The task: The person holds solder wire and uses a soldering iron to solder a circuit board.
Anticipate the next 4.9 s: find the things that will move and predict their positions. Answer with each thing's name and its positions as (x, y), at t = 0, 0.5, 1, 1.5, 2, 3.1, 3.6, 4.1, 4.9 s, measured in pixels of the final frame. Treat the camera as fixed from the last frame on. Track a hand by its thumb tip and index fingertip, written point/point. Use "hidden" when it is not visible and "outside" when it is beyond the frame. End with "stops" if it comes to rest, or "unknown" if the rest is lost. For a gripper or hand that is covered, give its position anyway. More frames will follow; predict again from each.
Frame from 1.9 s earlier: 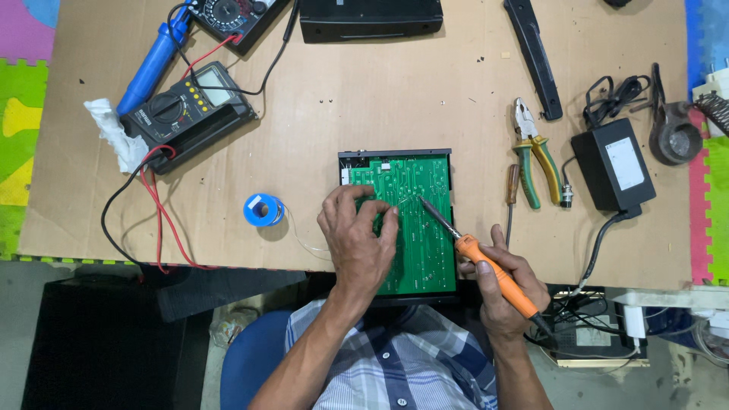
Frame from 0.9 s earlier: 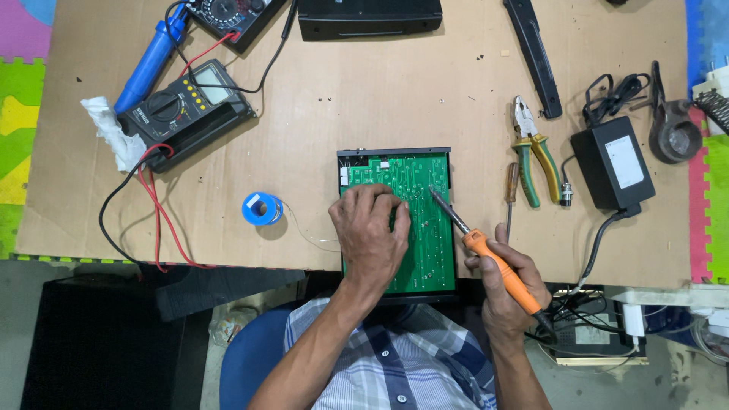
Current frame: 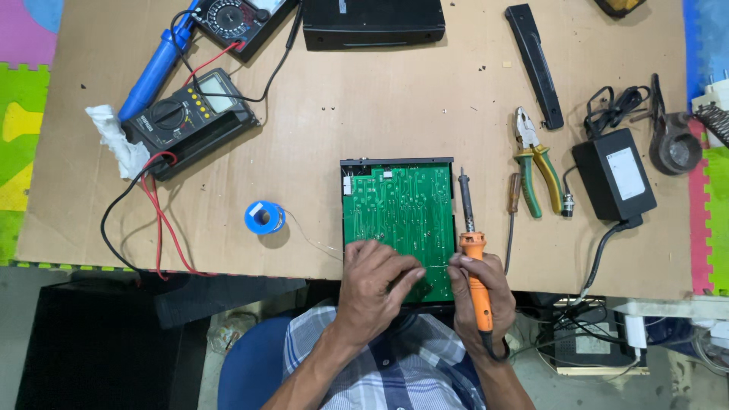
orange-handled soldering iron: (473, 253) (472, 247) (463, 259) (464, 258) (464, 257) (465, 251) (434, 257) (463, 253) (482, 284)
thin silver solder wire: (425, 269) (374, 239) (352, 228) (348, 229) (349, 245) (367, 254) (387, 282) (386, 279) (355, 258)
green circuit board in black chassis: (399, 232) (399, 232) (396, 234) (396, 233) (397, 233) (395, 215) stops
left hand: (427, 271)/(417, 270) (373, 244)/(370, 244) (350, 234)/(350, 232) (347, 233)/(346, 239) (348, 249)/(348, 250) (365, 263)/(365, 257) (386, 283)/(380, 283) (385, 283)/(379, 284) (355, 263)/(348, 265)
right hand: (452, 273)/(464, 262) (446, 273)/(466, 254) (433, 279)/(450, 267) (435, 278)/(450, 265) (436, 278)/(452, 263) (440, 270)/(452, 258) (421, 279)/(424, 271) (447, 274)/(458, 269) (487, 287)/(490, 280)

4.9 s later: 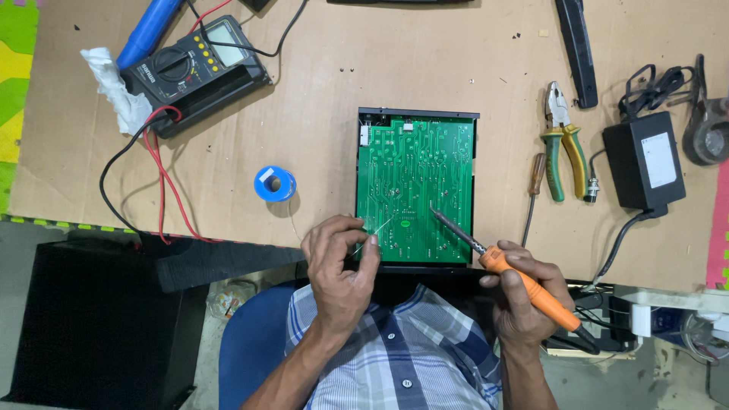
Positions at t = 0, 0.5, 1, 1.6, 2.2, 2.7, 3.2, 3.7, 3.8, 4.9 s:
orange-handled soldering iron: (505, 268) (509, 268) (504, 265) (478, 260) (475, 259) (466, 254) (466, 259) (465, 259) (465, 258) (458, 255)
thin silver solder wire: (375, 233) (380, 234) (388, 220) (380, 223) (367, 222) (367, 225) (361, 226) stops
left hand: (374, 239)/(367, 240) (379, 239)/(375, 240) (387, 224)/(384, 225) (379, 226)/(374, 227) (367, 227)/(365, 227) (367, 230)/(364, 229) (359, 231)/(358, 228) stops
right hand: (511, 270)/(513, 264) (519, 273)/(522, 266) (511, 272)/(513, 264) (482, 265)/(485, 257) (479, 265)/(482, 257) (469, 263)/(473, 250) (470, 270)/(474, 257) (472, 266)/(474, 256) (471, 266)/(474, 256) (464, 257)/(467, 246)

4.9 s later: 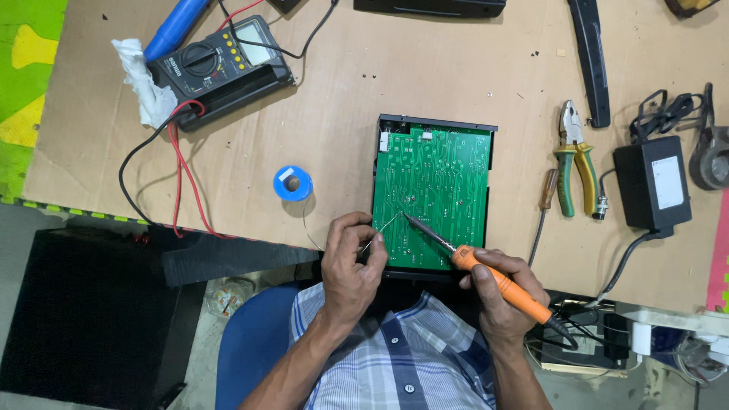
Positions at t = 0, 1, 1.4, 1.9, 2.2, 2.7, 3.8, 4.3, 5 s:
orange-handled soldering iron: (474, 264) (474, 262) (474, 262) (485, 259) (488, 244) (494, 238) (501, 253) (500, 251) (520, 232)
green circuit board in black chassis: (431, 197) (431, 197) (431, 197) (431, 197) (431, 197) (433, 199) (436, 205) (436, 205) (438, 210)
left hand: (377, 237)/(374, 234) (378, 237)/(374, 234) (378, 236)/(375, 234) (376, 236)/(374, 234) (390, 245)/(386, 241) (373, 232)/(373, 227) (377, 248)/(375, 238) (377, 231)/(378, 230) (391, 236)/(389, 233)
right hand: (480, 266)/(483, 256) (482, 264)/(484, 257) (482, 265)/(483, 257) (492, 261)/(493, 253) (478, 268)/(489, 240) (462, 260)/(488, 241) (476, 271)/(496, 258) (474, 270)/(496, 257) (490, 250)/(517, 229)

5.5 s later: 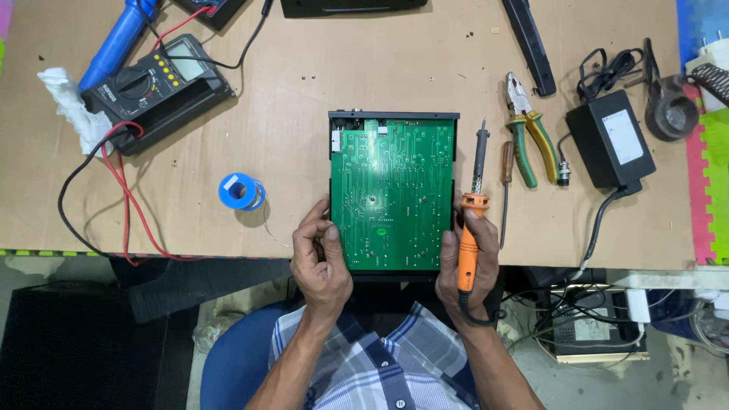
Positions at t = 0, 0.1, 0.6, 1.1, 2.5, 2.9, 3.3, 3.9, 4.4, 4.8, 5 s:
orange-handled soldering iron: (474, 211) (475, 211) (479, 207) (480, 209) (466, 244) (448, 249) (443, 252) (438, 249) (470, 224) (460, 237) (459, 239)
thin silver solder wire: (334, 225) (334, 225) (334, 222) (335, 222) (400, 267) (400, 270) (400, 275) (391, 276) (330, 247) (337, 257) (320, 257)
left hand: (332, 230)/(333, 229) (332, 230)/(332, 230) (334, 226)/(333, 225) (333, 227)/(334, 226) (397, 268)/(397, 265) (399, 271)/(396, 269) (397, 275)/(397, 270) (387, 278)/(388, 275) (332, 249)/(328, 249) (335, 262)/(331, 263) (317, 264)/(316, 264)
right hand: (453, 236)/(474, 216) (453, 236)/(475, 216) (455, 231)/(478, 209) (458, 229)/(480, 210) (435, 268)/(462, 247) (422, 271)/(444, 252) (423, 273)/(440, 254) (419, 269)/(430, 254) (434, 250)/(469, 225) (424, 264)/(455, 241) (425, 265)/(454, 242)

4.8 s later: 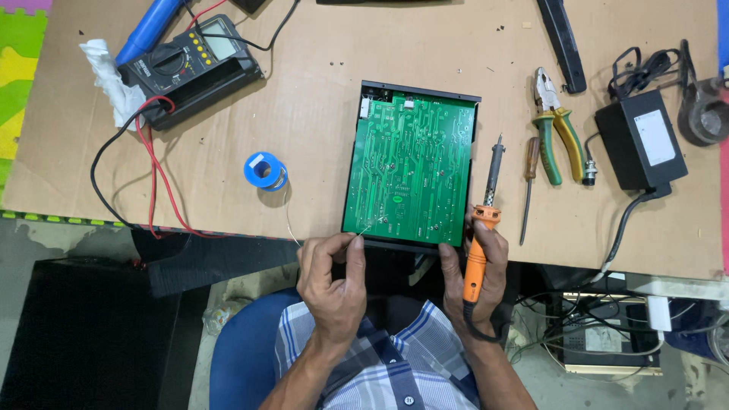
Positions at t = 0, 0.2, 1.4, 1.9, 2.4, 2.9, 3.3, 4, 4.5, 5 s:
orange-handled soldering iron: (484, 223) (483, 225) (492, 225) (491, 210) (492, 216) (489, 215) (495, 211) (484, 211) (511, 213) (544, 269)
thin silver solder wire: (360, 235) (343, 234) (420, 195) (413, 197) (409, 204) (409, 204) (422, 206) (434, 232) (435, 229) (430, 219)
left hand: (358, 240)/(354, 241) (340, 240)/(339, 240) (418, 198)/(413, 198) (412, 203)/(410, 199) (408, 208)/(406, 204) (410, 209)/(405, 205) (422, 211)/(417, 204) (432, 233)/(432, 227) (433, 231)/(431, 229) (428, 218)/(423, 220)
right hand: (445, 249)/(479, 227) (446, 250)/(478, 228) (457, 252)/(491, 228) (458, 235)/(493, 211) (459, 237)/(490, 220) (459, 238)/(489, 220) (461, 236)/(492, 213) (458, 225)/(475, 215) (486, 229)/(511, 217) (551, 275)/(555, 266)

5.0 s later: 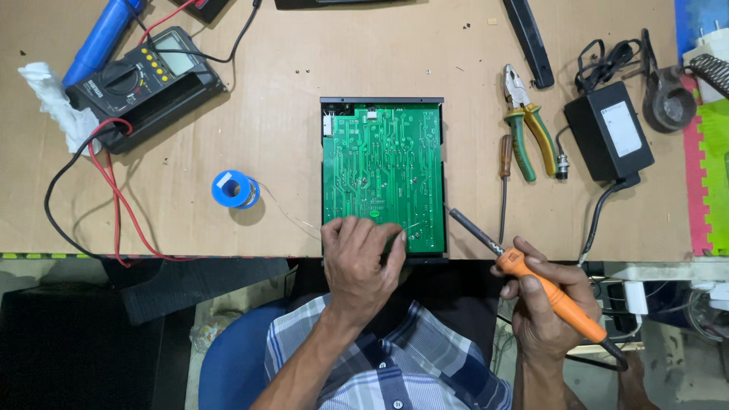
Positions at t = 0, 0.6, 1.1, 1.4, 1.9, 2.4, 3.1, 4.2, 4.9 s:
orange-handled soldering iron: (522, 271) (510, 276) stops
right hand: (529, 278)/(533, 268) (519, 277)/(519, 275) stops

